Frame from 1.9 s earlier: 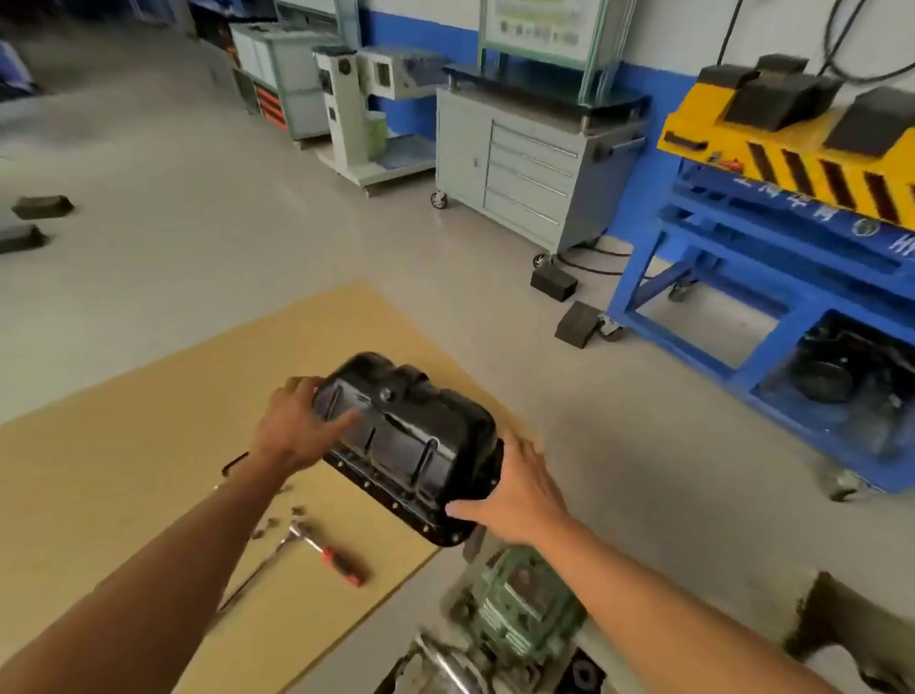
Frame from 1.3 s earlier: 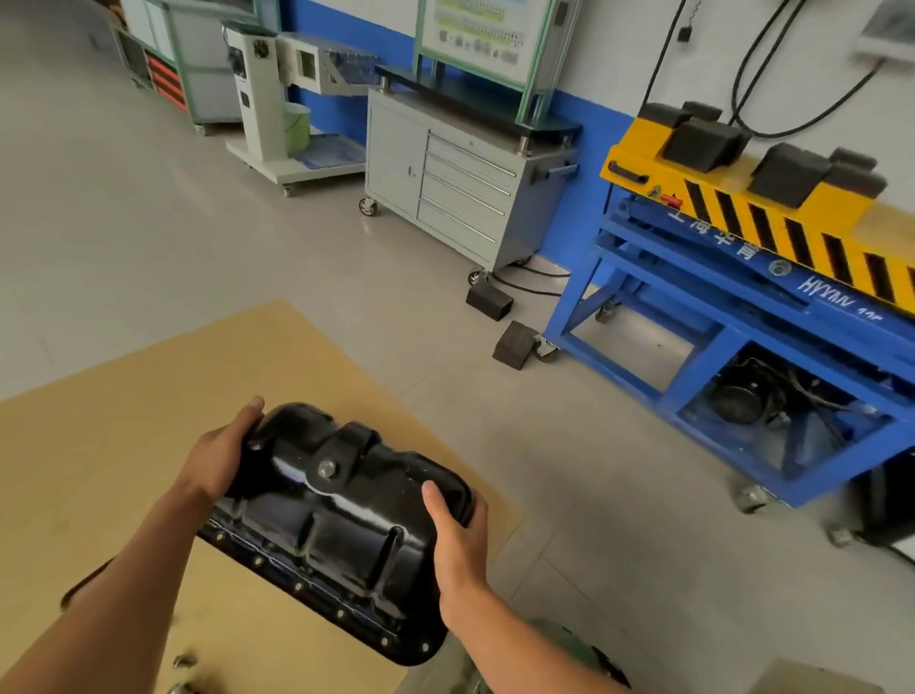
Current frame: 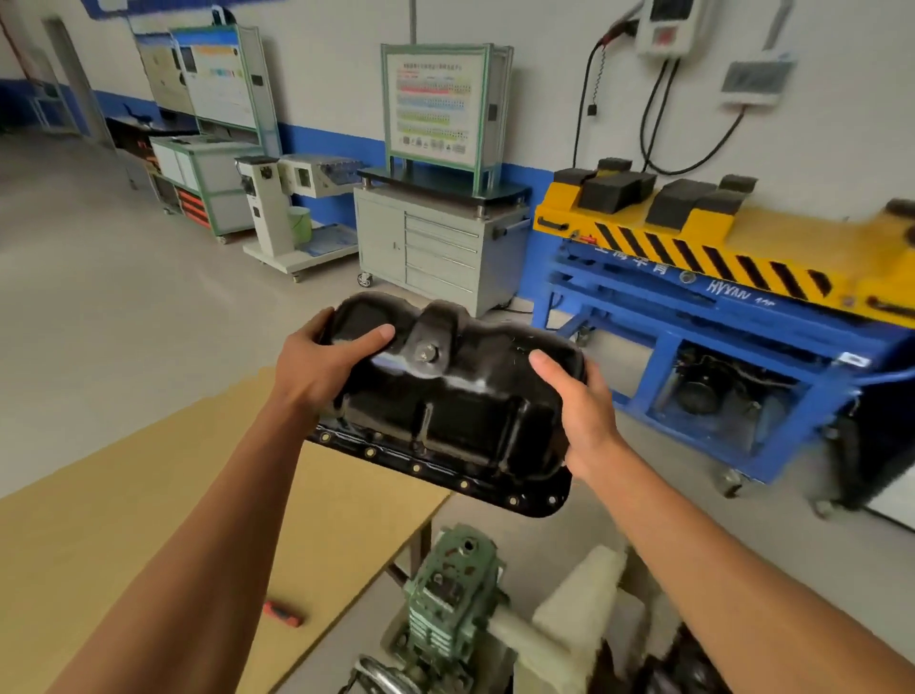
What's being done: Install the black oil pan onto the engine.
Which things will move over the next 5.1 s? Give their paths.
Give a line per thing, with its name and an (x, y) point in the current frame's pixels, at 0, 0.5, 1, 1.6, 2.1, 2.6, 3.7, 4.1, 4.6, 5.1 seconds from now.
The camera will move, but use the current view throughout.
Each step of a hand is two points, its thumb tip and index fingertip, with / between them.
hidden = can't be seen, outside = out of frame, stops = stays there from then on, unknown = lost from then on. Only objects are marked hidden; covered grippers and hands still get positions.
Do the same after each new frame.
black oil pan: (440, 401) outside outside outside outside outside outside outside outside outside
left hand: (391, 327)/(367, 317) outside outside outside outside outside outside outside outside outside
right hand: (528, 358)/(544, 350) outside outside outside outside outside outside outside outside outside

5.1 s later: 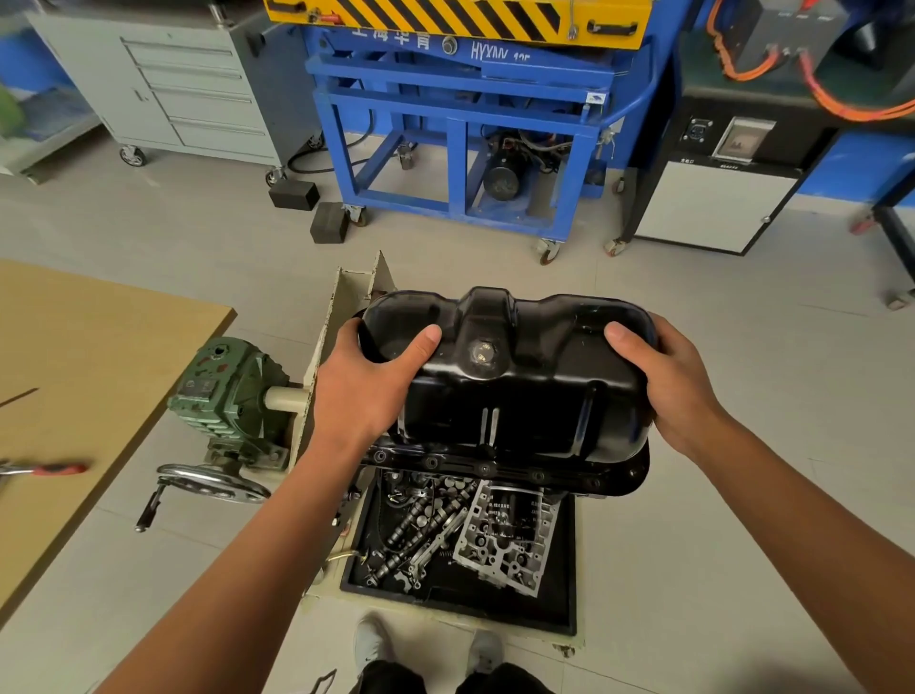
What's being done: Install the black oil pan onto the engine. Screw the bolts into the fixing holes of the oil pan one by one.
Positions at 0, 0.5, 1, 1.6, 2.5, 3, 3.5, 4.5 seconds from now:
red-handled ratchet wrench: (20, 469) (20, 469) (20, 469) (20, 469) (54, 480) (99, 408) (115, 399) (115, 399)
left hand: (431, 326)/(383, 317) (431, 327)/(382, 320) (367, 332)/(336, 315) outside outside outside outside outside
right hand: (610, 329)/(605, 314) (552, 339)/(573, 286) (415, 345)/(416, 320) (17, 514)/(19, 502) (46, 466)/(41, 463) (76, 408)/(74, 404) outside outside

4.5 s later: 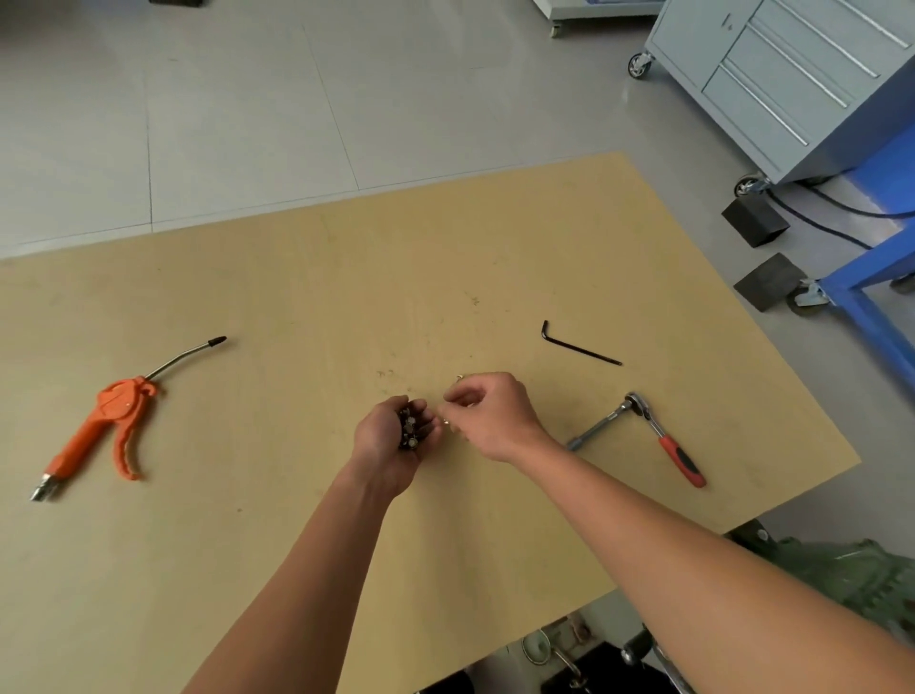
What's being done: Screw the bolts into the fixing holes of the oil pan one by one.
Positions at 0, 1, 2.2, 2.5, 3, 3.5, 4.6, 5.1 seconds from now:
small bolt: hidden (433, 403) hidden hidden outside outside outside outside
left hand: (409, 402)/(424, 405) (426, 415)/(444, 412) unknown
right hand: (451, 405)/(447, 402) (434, 409)/(426, 401) unknown

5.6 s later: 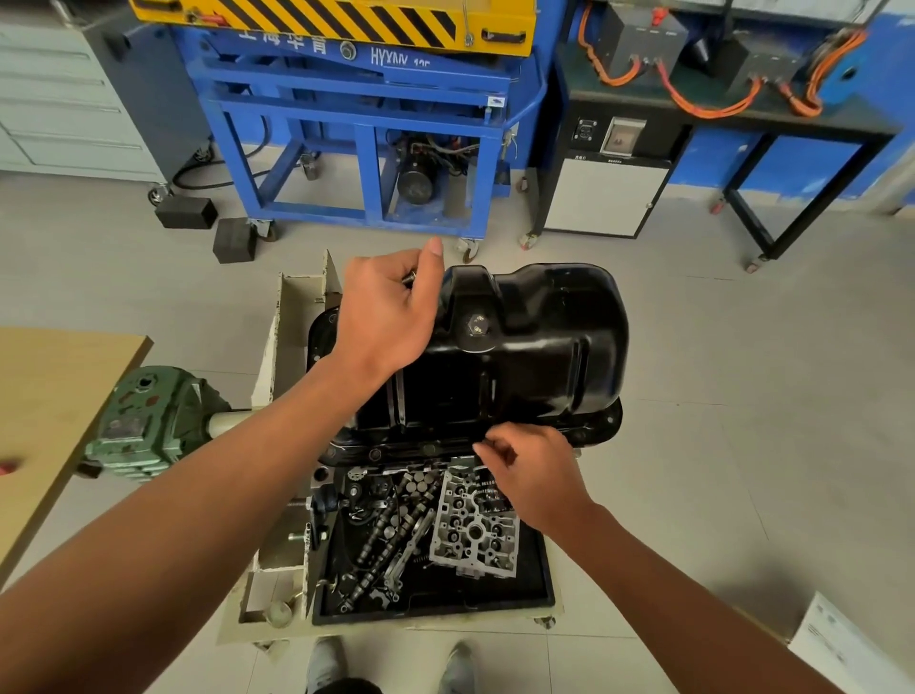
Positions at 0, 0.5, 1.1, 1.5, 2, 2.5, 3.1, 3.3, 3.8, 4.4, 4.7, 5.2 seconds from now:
bunch of small bolts: (409, 278) (436, 292) (383, 291) (373, 290) (371, 300) (369, 295) stops
small bolt: (483, 442) (472, 446) (734, 318) (659, 307) (665, 316) (669, 307) (666, 307) (665, 307) (552, 440) (475, 440) stops
left hand: (434, 238)/(413, 301) (458, 260)/(432, 311) (402, 259)/(381, 309) (390, 255)/(367, 311) (386, 262)/(368, 321) (387, 256)/(364, 317) (381, 251)/(357, 312) stops
right hand: (476, 442)/(485, 441) (461, 441)/(474, 454) (728, 317)/(721, 329) (663, 311)/(662, 321) (660, 319)/(658, 330) (659, 312)/(657, 323) (657, 312)/(652, 323) (658, 309)/(652, 322) (543, 444)/(542, 437) (467, 438)/(477, 455) stops

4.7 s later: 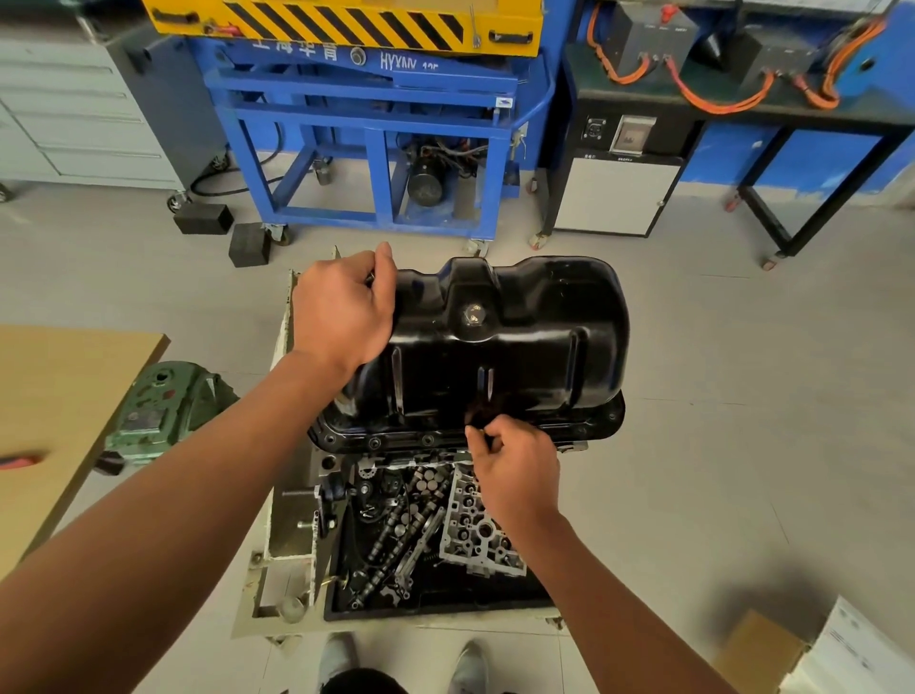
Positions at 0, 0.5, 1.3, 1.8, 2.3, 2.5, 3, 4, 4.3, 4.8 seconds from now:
left hand: (382, 247)/(363, 302) (381, 247)/(363, 302) (381, 247)/(364, 302) (381, 247)/(363, 304) (381, 246)/(363, 303) (382, 246)/(364, 304) (381, 248)/(363, 306) (388, 245)/(370, 302) (389, 245)/(364, 310) (387, 401)/(400, 479)
right hand: (469, 429)/(482, 447) (465, 427)/(482, 444) (477, 437)/(484, 464) (475, 435)/(478, 459) (469, 424)/(486, 451) (472, 431)/(482, 452) (471, 425)/(483, 452) (472, 434)/(481, 457) (465, 427)/(486, 451) (385, 445)/(372, 435)

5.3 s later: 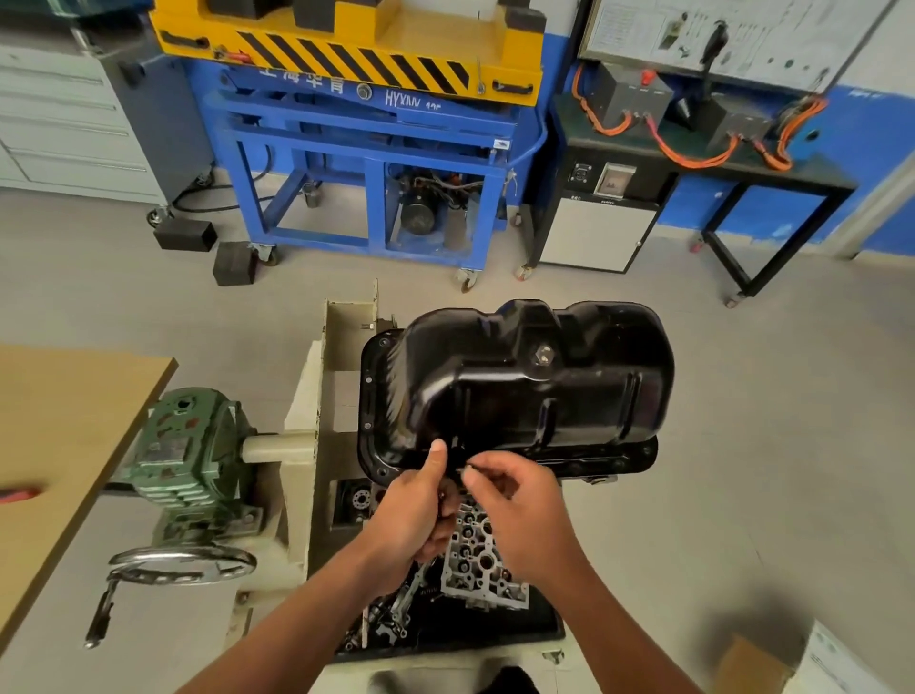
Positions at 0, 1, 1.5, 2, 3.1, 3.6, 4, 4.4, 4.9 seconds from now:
bunch of small bolts: (442, 495) hidden hidden (385, 495) hidden hidden hidden hidden hidden
small bolt: hidden hidden hidden hidden hidden (448, 470) (428, 474) stops
left hand: (445, 442)/(441, 507) (416, 461)/(392, 499) (416, 461)/(389, 504) (396, 463)/(407, 501) (403, 452)/(414, 519) (354, 435)/(351, 475) (355, 428)/(363, 428) (359, 441)/(372, 462) (360, 439)/(372, 461)
right hand: (464, 473)/(458, 468) (463, 459)/(483, 479) (469, 456)/(487, 481) (472, 464)/(481, 486) (400, 490)/(388, 503) (449, 476)/(447, 466) (429, 481)/(428, 469) (427, 481)/(425, 474) (423, 474)/(426, 467)

